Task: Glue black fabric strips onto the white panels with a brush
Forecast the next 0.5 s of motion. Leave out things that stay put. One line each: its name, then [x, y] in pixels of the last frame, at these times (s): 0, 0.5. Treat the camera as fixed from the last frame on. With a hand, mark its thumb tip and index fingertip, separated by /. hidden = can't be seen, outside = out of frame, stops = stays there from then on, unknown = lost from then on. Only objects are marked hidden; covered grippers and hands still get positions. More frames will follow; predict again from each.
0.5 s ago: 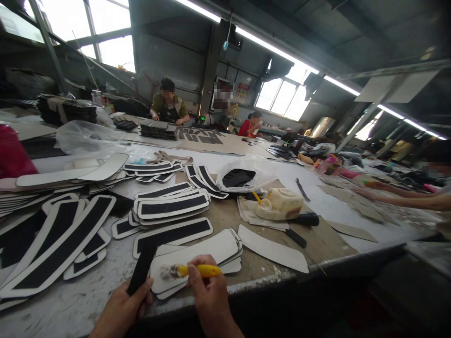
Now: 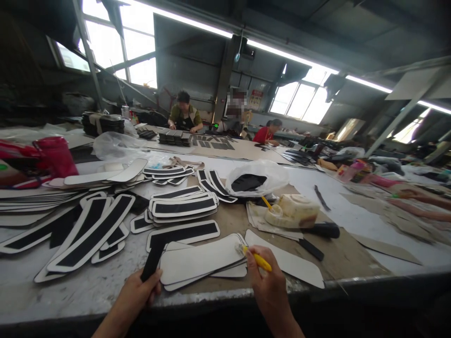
yellow-handled glue brush: [254, 256] [239, 279]
black fabric strip: [153, 258] [162, 280]
left hand: [166, 266]/[158, 287] [177, 269]/[182, 287]
right hand: [252, 255]/[249, 251] [230, 266]/[223, 274]

